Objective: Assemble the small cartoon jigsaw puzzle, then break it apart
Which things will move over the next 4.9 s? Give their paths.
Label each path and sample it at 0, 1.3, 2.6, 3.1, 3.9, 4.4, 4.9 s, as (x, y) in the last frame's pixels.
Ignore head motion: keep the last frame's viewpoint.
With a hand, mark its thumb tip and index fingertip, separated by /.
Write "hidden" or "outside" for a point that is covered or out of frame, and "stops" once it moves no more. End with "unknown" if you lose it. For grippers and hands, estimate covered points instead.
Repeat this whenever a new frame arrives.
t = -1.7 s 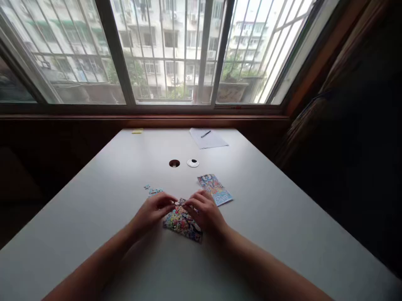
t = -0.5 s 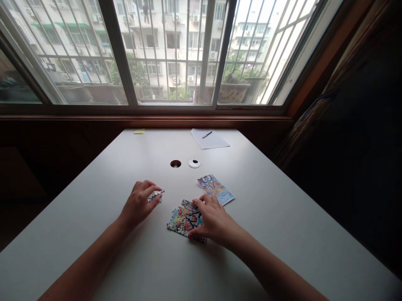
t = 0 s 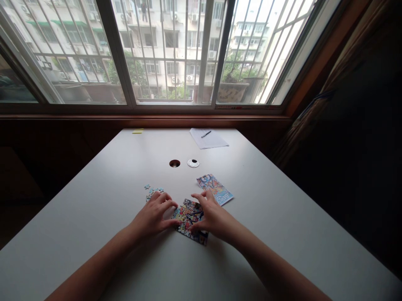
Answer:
cartoon jigsaw puzzle: (192, 222) (191, 203) (189, 217) (187, 224) stops
left hand: (179, 223)/(178, 209) (173, 205)/(172, 197) (176, 219)/(182, 211) (174, 225)/(181, 218) (172, 215)/(177, 208) (171, 212)/(178, 207) (174, 211)/(178, 204)
right hand: (192, 230)/(191, 196) (201, 194)/(199, 188) (200, 204)/(197, 201) (199, 209)/(197, 205) (199, 212)/(198, 209) (198, 206)/(197, 206) (198, 207)/(196, 204)

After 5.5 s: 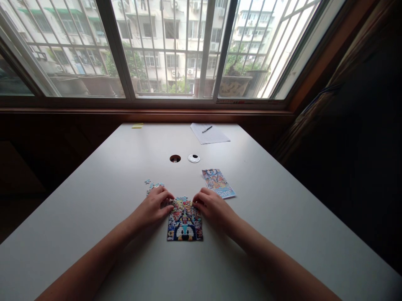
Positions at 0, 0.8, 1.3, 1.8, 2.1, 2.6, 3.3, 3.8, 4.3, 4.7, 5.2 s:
cartoon jigsaw puzzle: (185, 220) (186, 221) (185, 221) (185, 220) (184, 220) (181, 218) (175, 220) (176, 222) stops
small yellowish puzzle piece: hidden hidden hidden hidden hidden hidden (190, 200) (183, 196) stops
left hand: (173, 206)/(174, 202) (172, 204)/(171, 205) (172, 207)/(171, 204) (171, 206)/(171, 206) (164, 197)/(166, 196) (174, 204)/(176, 195) (174, 204)/(177, 194) (174, 205)/(178, 195) (172, 203)/(171, 198) (170, 202)/(169, 201) (170, 203)/(168, 201)
right hand: (195, 204)/(193, 205) (193, 204)/(193, 207) (193, 205)/(194, 207) (194, 204)/(194, 207) (195, 205)/(194, 207) (193, 203)/(191, 206) (193, 201)/(192, 201) (192, 203)/(189, 201) (188, 212)/(183, 201) (188, 212)/(182, 202) (184, 218)/(175, 209)

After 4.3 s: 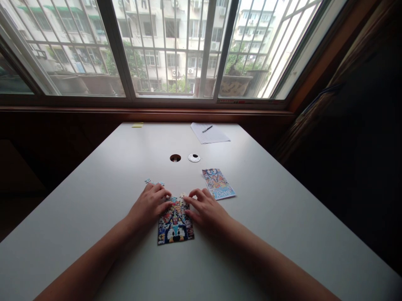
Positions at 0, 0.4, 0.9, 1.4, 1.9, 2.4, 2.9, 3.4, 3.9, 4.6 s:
small bluish puzzle piece: hidden hidden (173, 200) (171, 201) (163, 194) hidden hidden hidden hidden hidden
small colorful puzzle piece: hidden hidden hidden hidden hidden (172, 200) (171, 199) (161, 194) hidden hidden
left hand: (171, 203)/(171, 197) (170, 202)/(169, 200) (169, 203)/(168, 201) (167, 200)/(167, 201) (162, 193)/(163, 192) (171, 203)/(172, 198) (169, 201)/(169, 199) (163, 191)/(164, 191) (169, 200)/(170, 196) (170, 207)/(168, 203)
right hand: (188, 212)/(183, 200) (187, 212)/(181, 201) (184, 218)/(175, 209) (183, 217)/(175, 209) (184, 219)/(175, 209) (182, 220)/(175, 210) (182, 219)/(175, 211) (182, 220)/(175, 210) (184, 216)/(177, 206) (185, 215)/(177, 206)

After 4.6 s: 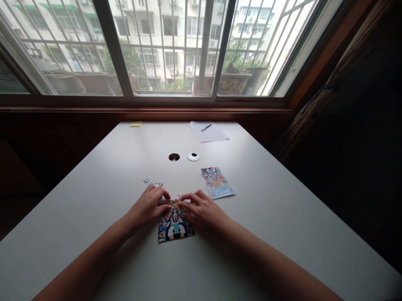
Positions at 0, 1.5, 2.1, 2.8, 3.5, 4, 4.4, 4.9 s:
small colorful puzzle piece: hidden hidden hidden (172, 199) (172, 199) (166, 194) (161, 194) hidden
left hand: (169, 206)/(168, 202) (169, 204)/(174, 198) (170, 201)/(176, 201) (169, 199)/(175, 197) (170, 199)/(175, 199) (165, 193)/(169, 191) (160, 190)/(164, 188) (160, 199)/(164, 188)

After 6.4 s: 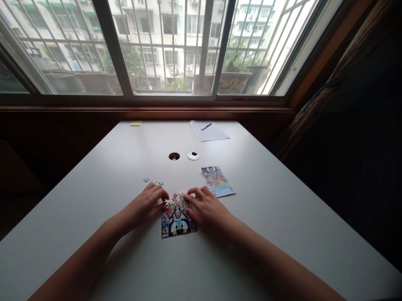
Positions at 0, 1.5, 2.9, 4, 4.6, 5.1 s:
small colorful puzzle piece: hidden hidden hidden (189, 196) (182, 201) (180, 205)
left hand: (165, 204)/(166, 202) (168, 209)/(169, 205) (167, 199)/(170, 196) (169, 198)/(172, 197) (178, 206)/(181, 205) (177, 208)/(180, 210)
right hand: (187, 209)/(183, 196) (186, 210)/(183, 199) (186, 209)/(182, 196) (193, 197)/(190, 198) (186, 204)/(185, 206) (185, 207)/(185, 209)

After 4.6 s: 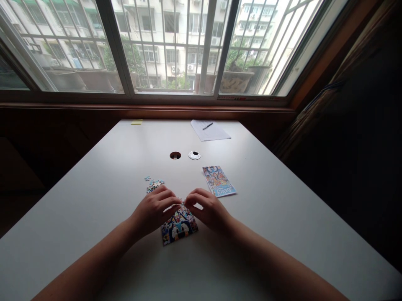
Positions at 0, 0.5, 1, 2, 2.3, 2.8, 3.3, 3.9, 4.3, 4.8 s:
cartoon jigsaw puzzle: (178, 222) (178, 222) (178, 222) (177, 224) (177, 224) (182, 216) (185, 213) stops
small colorful puzzle piece: (183, 201) (182, 205) (162, 188) hidden hidden hidden hidden hidden hidden hidden
left hand: (179, 206)/(182, 205) (179, 208)/(181, 210) (162, 189)/(162, 191) (158, 188)/(161, 181) (162, 191)/(165, 188) (169, 199)/(172, 197) (174, 215)/(174, 202) stops
right hand: (187, 205)/(187, 206) (186, 208)/(186, 209) (191, 203)/(188, 202) (186, 233)/(181, 199) (192, 239)/(181, 199) (194, 233)/(187, 196) (196, 227)/(192, 197) (197, 225)/(196, 198) stops

